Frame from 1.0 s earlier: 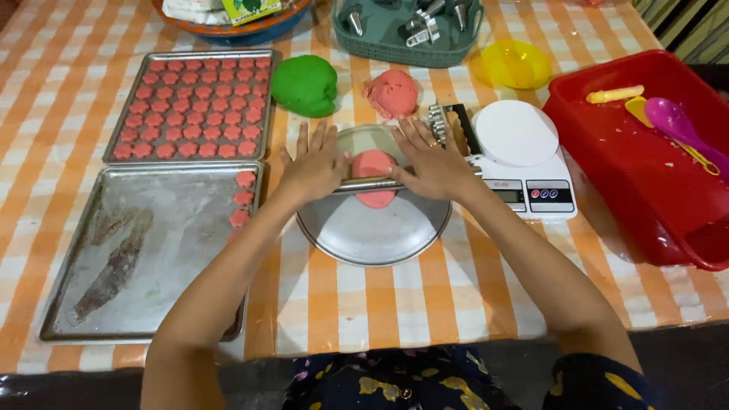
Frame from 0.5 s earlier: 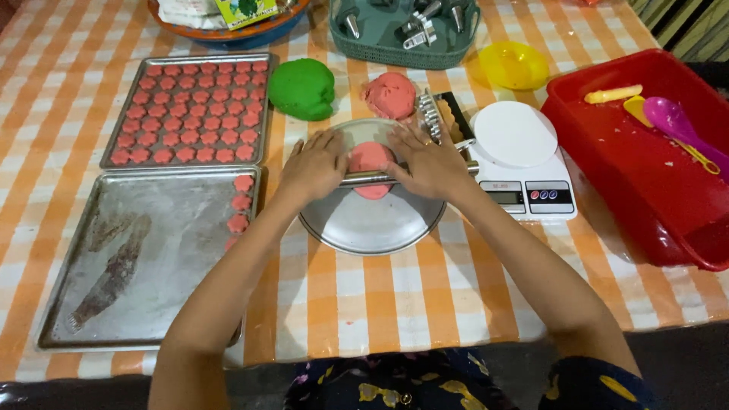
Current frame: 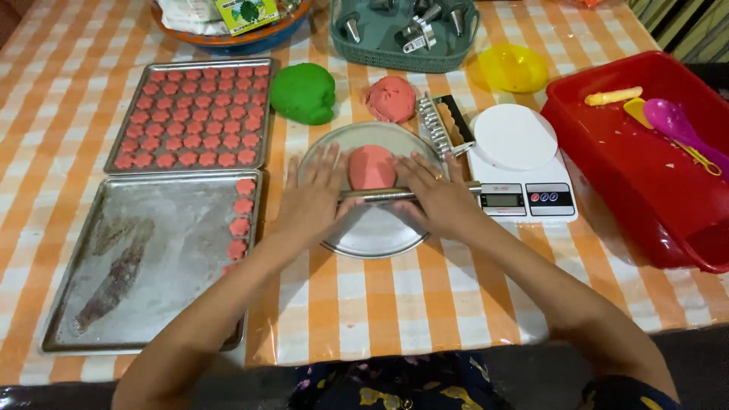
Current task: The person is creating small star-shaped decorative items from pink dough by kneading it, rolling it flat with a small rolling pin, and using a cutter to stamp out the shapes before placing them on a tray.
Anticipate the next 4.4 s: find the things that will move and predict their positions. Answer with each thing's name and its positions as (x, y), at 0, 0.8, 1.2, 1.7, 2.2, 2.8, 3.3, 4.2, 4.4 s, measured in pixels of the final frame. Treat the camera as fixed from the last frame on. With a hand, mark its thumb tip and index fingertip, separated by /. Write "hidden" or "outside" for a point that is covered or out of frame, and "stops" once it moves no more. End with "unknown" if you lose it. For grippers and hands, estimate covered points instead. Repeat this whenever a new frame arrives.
steel rolling pin: (383, 195) (377, 154) (380, 170) (386, 194) (384, 252) (382, 260) stops
left hand: (362, 195)/(345, 153) (342, 103)/(337, 92) (354, 146)/(349, 136) (357, 200)/(348, 173) (378, 156)/(378, 148) (374, 156)/(371, 152) (374, 136)/(377, 133) (375, 201)/(377, 208) (372, 207)/(374, 212)
right hand: (395, 203)/(392, 164) (390, 107)/(397, 98) (391, 150)/(397, 134) (417, 204)/(407, 177) (422, 245)/(407, 222) (418, 244)/(396, 225) (418, 244)/(395, 222) (416, 244)/(399, 230) (417, 246)/(400, 232)

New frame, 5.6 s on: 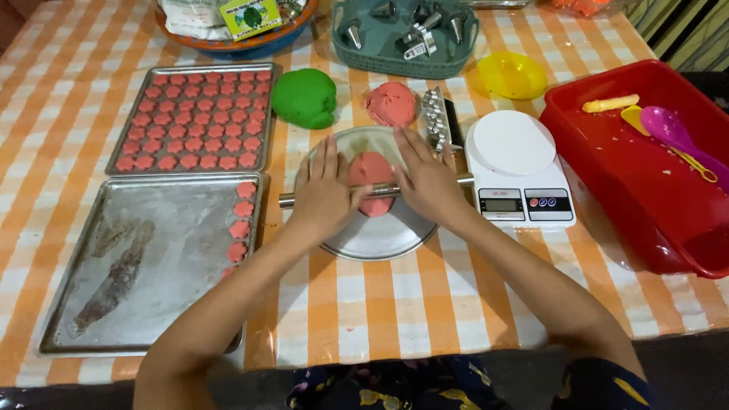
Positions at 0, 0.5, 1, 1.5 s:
steel rolling pin: (377, 190) (373, 162) (376, 191) (374, 184)
left hand: (371, 185)/(342, 157) (348, 95)/(329, 76) (362, 170)/(347, 146) (352, 148)/(334, 121)
right hand: (390, 170)/(393, 137) (381, 108)/(389, 80) (379, 185)/(381, 153) (368, 166)/(380, 123)

